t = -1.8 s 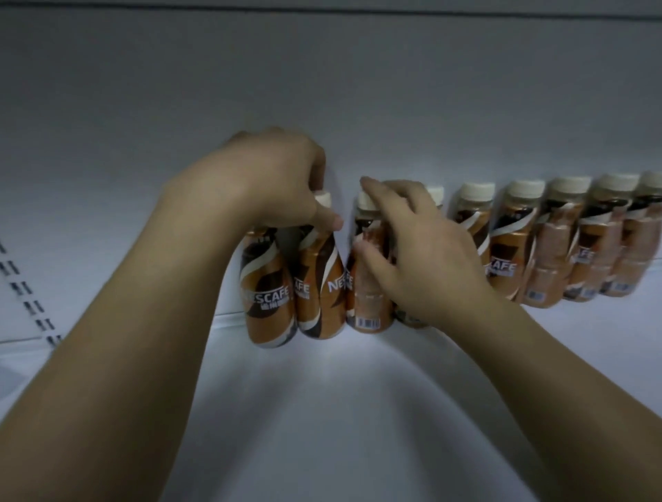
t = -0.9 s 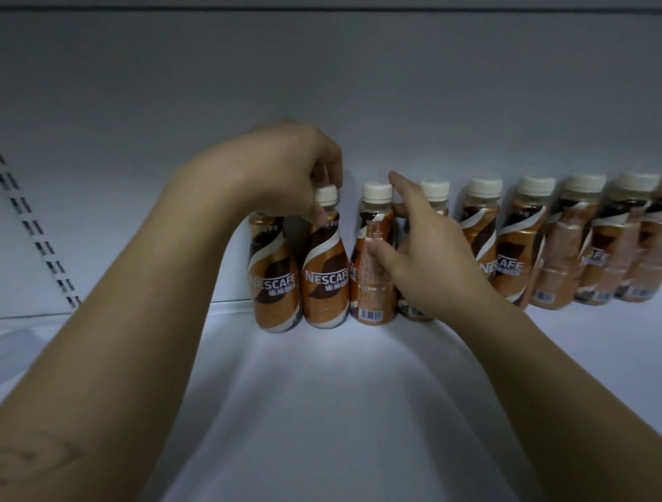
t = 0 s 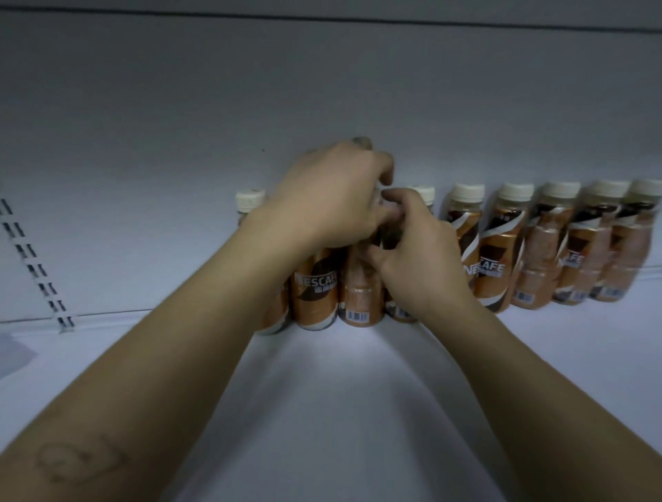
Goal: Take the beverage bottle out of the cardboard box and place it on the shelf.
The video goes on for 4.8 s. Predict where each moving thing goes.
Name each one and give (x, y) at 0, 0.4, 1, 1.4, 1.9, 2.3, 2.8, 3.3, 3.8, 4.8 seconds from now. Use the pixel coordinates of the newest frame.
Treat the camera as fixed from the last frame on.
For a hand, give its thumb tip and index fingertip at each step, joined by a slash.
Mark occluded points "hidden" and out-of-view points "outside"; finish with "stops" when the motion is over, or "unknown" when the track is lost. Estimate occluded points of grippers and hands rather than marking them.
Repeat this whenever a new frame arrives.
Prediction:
brown Nescafe coffee bottle: (362, 271) (365, 264) (368, 267) (370, 266) (371, 267) (371, 271) (397, 288) stops
brown Nescafe coffee bottle: (399, 302) (399, 302) (414, 264) (414, 262) (415, 262) (412, 262) (415, 269) stops
brown Nescafe coffee bottle: (463, 236) (463, 236) (463, 236) (463, 236) (463, 236) (463, 236) (463, 236) (463, 260) stops
brown Nescafe coffee bottle: (502, 250) (502, 250) (502, 250) (502, 250) (502, 250) (502, 250) (502, 250) (519, 254) (508, 258) (504, 257)
left hand: (403, 205)/(389, 177) (385, 208)/(380, 184) (389, 222)/(391, 187) (387, 222)/(392, 187) (391, 221)/(397, 190) (384, 223)/(396, 196) (443, 205)/(446, 151) (504, 203)/(488, 176) (486, 211)/(495, 187) (506, 224)/(481, 181)
right hand: (363, 241)/(382, 186) (431, 183)/(433, 167) (401, 223)/(427, 171) (406, 224)/(435, 173) (401, 224)/(426, 178) (406, 222)/(422, 187) (505, 171)/(513, 150) (521, 188)/(534, 177) (498, 216)/(509, 199) (483, 216)/(519, 200)

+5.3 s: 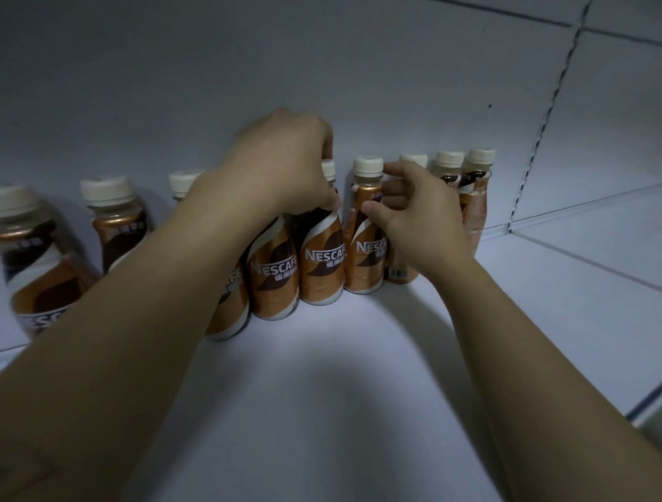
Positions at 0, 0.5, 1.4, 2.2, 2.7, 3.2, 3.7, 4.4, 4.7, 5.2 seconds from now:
brown Nescafe coffee bottle: (322, 245) (321, 245) (328, 207) stops
brown Nescafe coffee bottle: (365, 235) (363, 234) (371, 252) stops
brown Nescafe coffee bottle: (404, 238) (404, 238) (409, 232) (407, 230) (409, 231) (411, 229) (418, 228) (427, 232) stops
brown Nescafe coffee bottle: (447, 181) (447, 181) (447, 181) (443, 215) (441, 213) (447, 214) (457, 214) (463, 215) (470, 216) (472, 214)
left hand: (348, 201)/(331, 162) (349, 195)/(330, 160) (448, 165)/(414, 134) (420, 156)/(422, 146) (430, 168)/(420, 144) (425, 171)/(417, 147) (432, 177)/(414, 146) (466, 172)/(458, 146) (474, 171)/(451, 151) (471, 162)/(448, 147)
right hand: (363, 203)/(382, 161) (358, 214)/(380, 176) (437, 207)/(429, 181) (445, 212)/(444, 201) (440, 217)/(446, 208) (436, 220)/(453, 182) (436, 211)/(446, 197) (485, 190)/(510, 172) (475, 199)/(474, 203) (459, 216)/(472, 204)

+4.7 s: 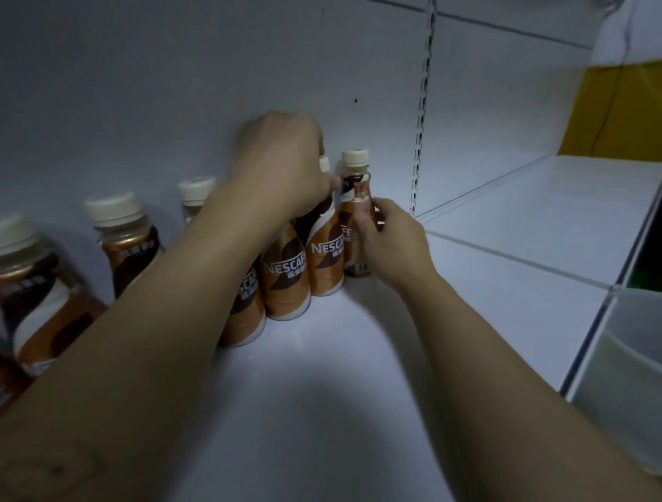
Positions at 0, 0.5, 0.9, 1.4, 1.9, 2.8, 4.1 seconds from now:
brown Nescafe coffee bottle: (357, 217) (359, 213) (362, 214) (362, 221) (365, 223) (358, 224) (357, 195)
left hand: (346, 175)/(320, 155) (342, 166)/(317, 150) (349, 161)/(353, 122) (363, 170)/(373, 130) (347, 175)/(360, 149) (354, 186)/(369, 132) (246, 221)/(221, 140)
right hand: (359, 205)/(363, 208) (347, 226)/(362, 210) (361, 227)/(363, 210) (365, 224)/(364, 219) (365, 218)/(373, 217) (361, 223)/(368, 218) (268, 270)/(354, 174)

